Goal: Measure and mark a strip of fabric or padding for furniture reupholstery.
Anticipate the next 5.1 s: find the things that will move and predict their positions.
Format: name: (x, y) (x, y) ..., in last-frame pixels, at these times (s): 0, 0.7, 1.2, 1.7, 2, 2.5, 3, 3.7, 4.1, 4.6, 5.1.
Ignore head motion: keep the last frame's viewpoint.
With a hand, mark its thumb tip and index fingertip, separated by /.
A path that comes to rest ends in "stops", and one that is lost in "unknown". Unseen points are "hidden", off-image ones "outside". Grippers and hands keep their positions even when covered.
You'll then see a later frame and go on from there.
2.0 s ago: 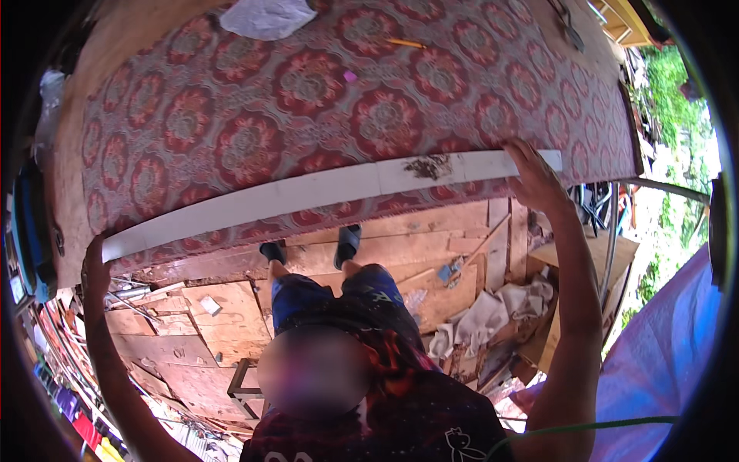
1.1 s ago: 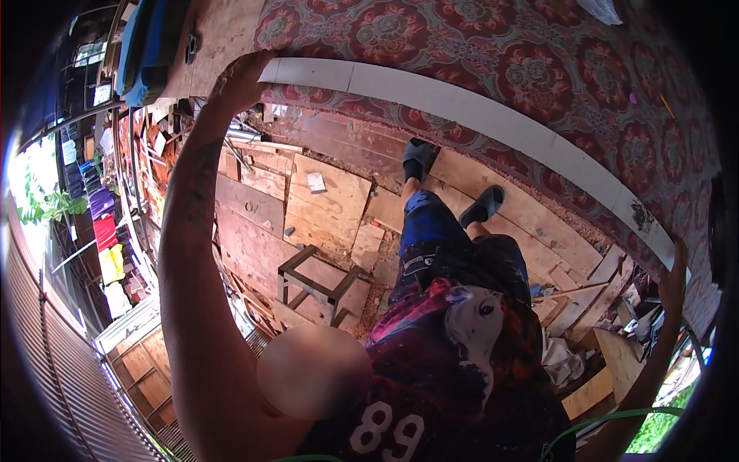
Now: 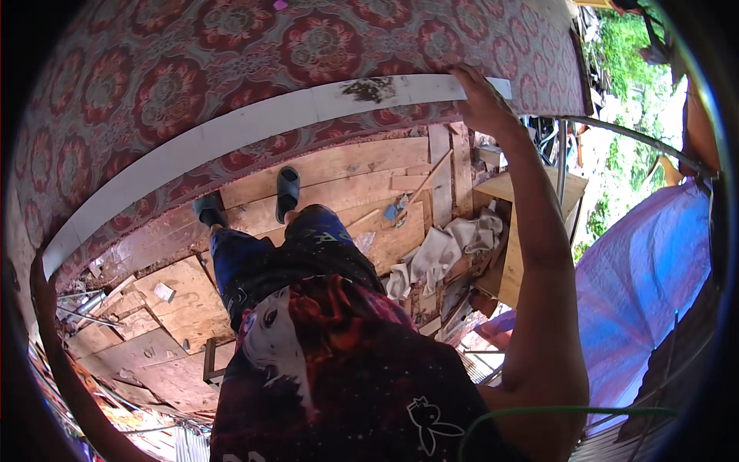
long white straightedge strip: (242, 126) (242, 127) (232, 139) (127, 186) stops
small pink tailor's chalk: (279, 5) (279, 5) (279, 5) (285, 5) (210, 35) (69, 286) (61, 298) hidden hidden hidden hidden
left hand: (48, 272)/(40, 247) (48, 273)/(40, 248) (54, 276)/(42, 249) (54, 271)/(41, 229) (63, 245)/(65, 210) (66, 231)/(71, 189) (74, 218)/(94, 212) (79, 221)/(104, 210) (77, 227)/(101, 213) (73, 223)/(94, 215) (83, 203)/(105, 188)
right hand: (461, 100)/(452, 69) (461, 100)/(454, 70) (433, 71)/(427, 47) outside (246, 28)/(263, 20) (89, 274)/(75, 272) (79, 287)/(70, 283) (64, 283)/(60, 273) (75, 272)/(67, 263) (103, 246)/(95, 236) (127, 231)/(119, 223)

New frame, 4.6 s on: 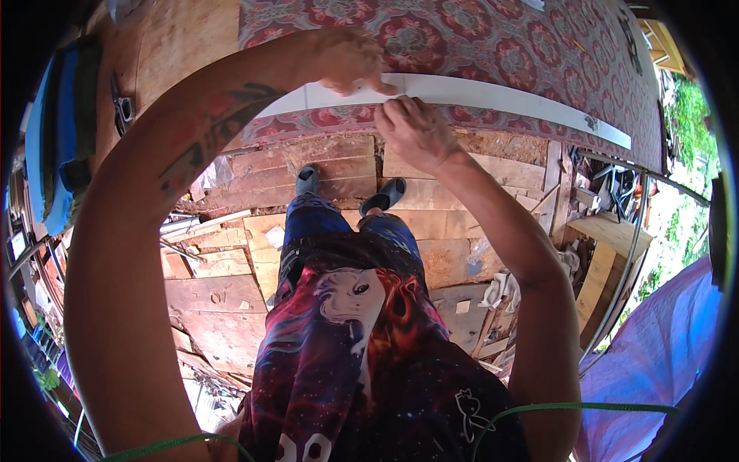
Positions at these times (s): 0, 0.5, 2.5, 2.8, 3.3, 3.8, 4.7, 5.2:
left hand: (347, 86)/(390, 95) (388, 76)/(422, 81) (499, 96)/(525, 101) (501, 97)/(523, 100) (509, 98)/(529, 101) (574, 115)/(586, 116) (571, 120)/(582, 120) (569, 118)/(580, 119)
right hand: (390, 126)/(387, 112) (441, 126)/(441, 115) (523, 137)/(526, 127) (551, 137)/(553, 131) (572, 144)/(572, 138) (583, 142)/(586, 138) (608, 151)/(610, 145) (604, 149)/(605, 141)

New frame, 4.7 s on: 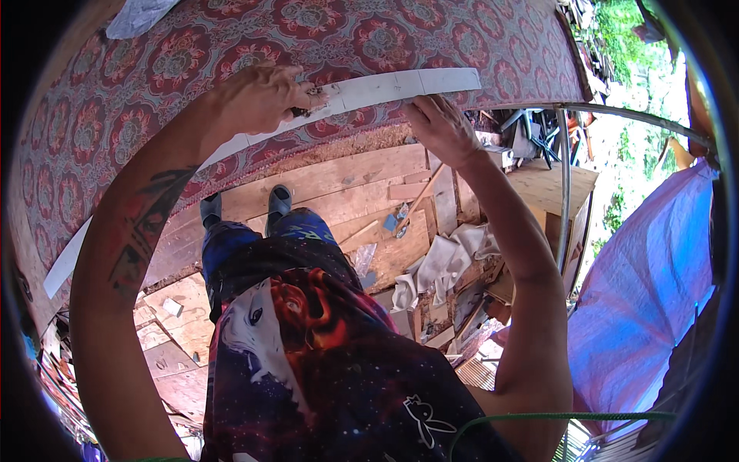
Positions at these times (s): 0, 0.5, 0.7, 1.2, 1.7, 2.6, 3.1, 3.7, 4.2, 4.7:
long white straightedge strip: (202, 156) (202, 156) (202, 156) (202, 156) (202, 156) (202, 156) (202, 156) (202, 156) (202, 156) (185, 176)
left hand: (289, 114)/(321, 98) (286, 112)/(318, 97) (284, 115)/(316, 100) (282, 110)/(314, 99) (260, 218)/(260, 208) (192, 222)/(194, 227) (189, 291)/(193, 296) (175, 305)/(178, 305) (117, 312)/(112, 309) (60, 273)/(51, 257)
right hand: (413, 115)/(407, 105) (403, 114)/(397, 102) (402, 120)/(398, 107) (408, 115)/(405, 107) (465, 139)/(464, 133) (315, 217)/(318, 219) (367, 142)/(361, 121) (366, 101)/(369, 77) (381, 99)/(384, 68) (408, 111)/(398, 71)

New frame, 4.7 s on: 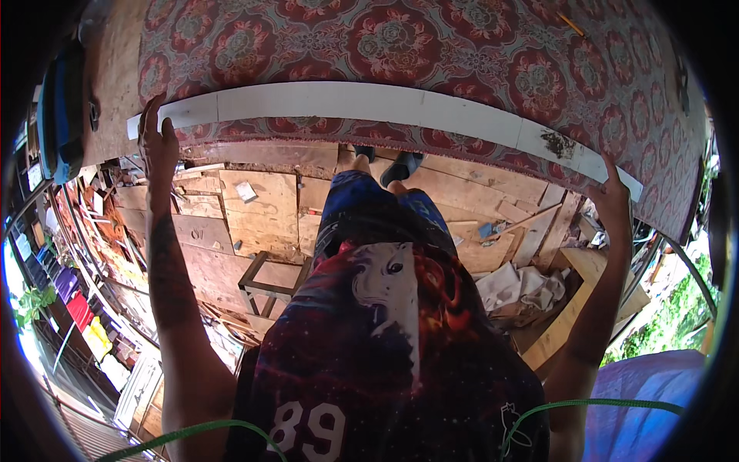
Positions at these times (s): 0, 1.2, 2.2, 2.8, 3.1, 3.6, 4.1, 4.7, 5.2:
long white straightedge strip: (390, 103) (388, 72) (369, 69) (413, 79) (410, 72) (402, 66) (402, 70) (405, 72) (412, 74)
left hand: (163, 118)/(159, 95) (168, 108)/(166, 76) (170, 109)/(168, 79) (149, 108)/(154, 80) (145, 108)/(149, 82) stops
right hand: (595, 189)/(604, 153) (603, 168)/(607, 136) (607, 168)/(613, 138) (608, 177)/(615, 147) (610, 170)/(619, 143) stops

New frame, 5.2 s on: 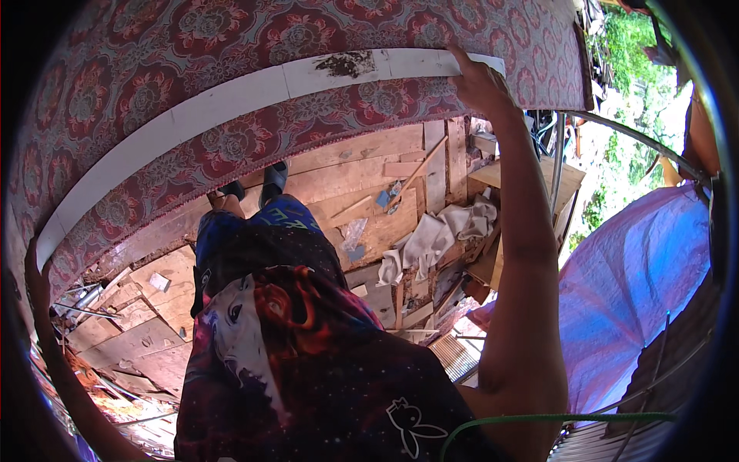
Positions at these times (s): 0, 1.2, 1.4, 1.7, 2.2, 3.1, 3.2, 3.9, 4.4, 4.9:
long white straightedge strip: (212, 106) (156, 138) (157, 137) (157, 136) (186, 124) (213, 104) (214, 105) (155, 132) (129, 151) (129, 151)
small pink tailor's chalk: hidden hidden hidden hidden hidden hidden hidden hidden (140, 262) (59, 271)
left hand: (39, 260)/(32, 238) (52, 254)/(38, 230) (52, 255)/(39, 231) (52, 255)/(38, 232) (48, 258)/(37, 233) (40, 259)/(34, 234) (42, 258)/(35, 233) (51, 254)/(38, 231) (47, 236)/(36, 209) (57, 227)/(44, 182)
right hand: (453, 78)/(451, 47) (483, 77)/(471, 50) (482, 76)/(471, 50) (481, 74)/(470, 48) (469, 78)/(461, 48) (454, 77)/(450, 45) (454, 78)/(450, 46) (472, 83)/(473, 64) (141, 252)/(138, 239) (62, 271)/(57, 267)

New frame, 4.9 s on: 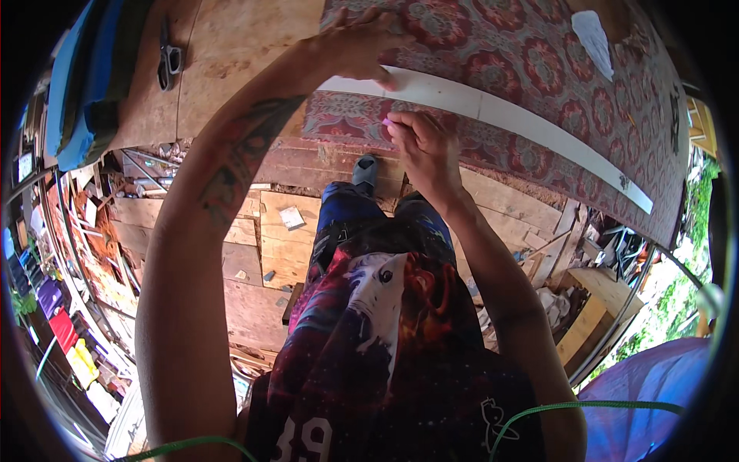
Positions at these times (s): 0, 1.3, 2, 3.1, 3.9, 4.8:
small pink tailor's chalk: (387, 122) hidden hidden (480, 129) (480, 135) (514, 139)
left hand: (382, 85)/(411, 37) (397, 87)/(415, 36) (387, 84)/(410, 37) (382, 81)/(409, 43) (490, 116)/(512, 120) (494, 115)/(514, 120)
right hand: (394, 127)/(395, 117) (356, 112)/(359, 102) (359, 120)/(359, 105) (480, 143)/(482, 130) (485, 140)/(481, 136) (515, 145)/(513, 142)

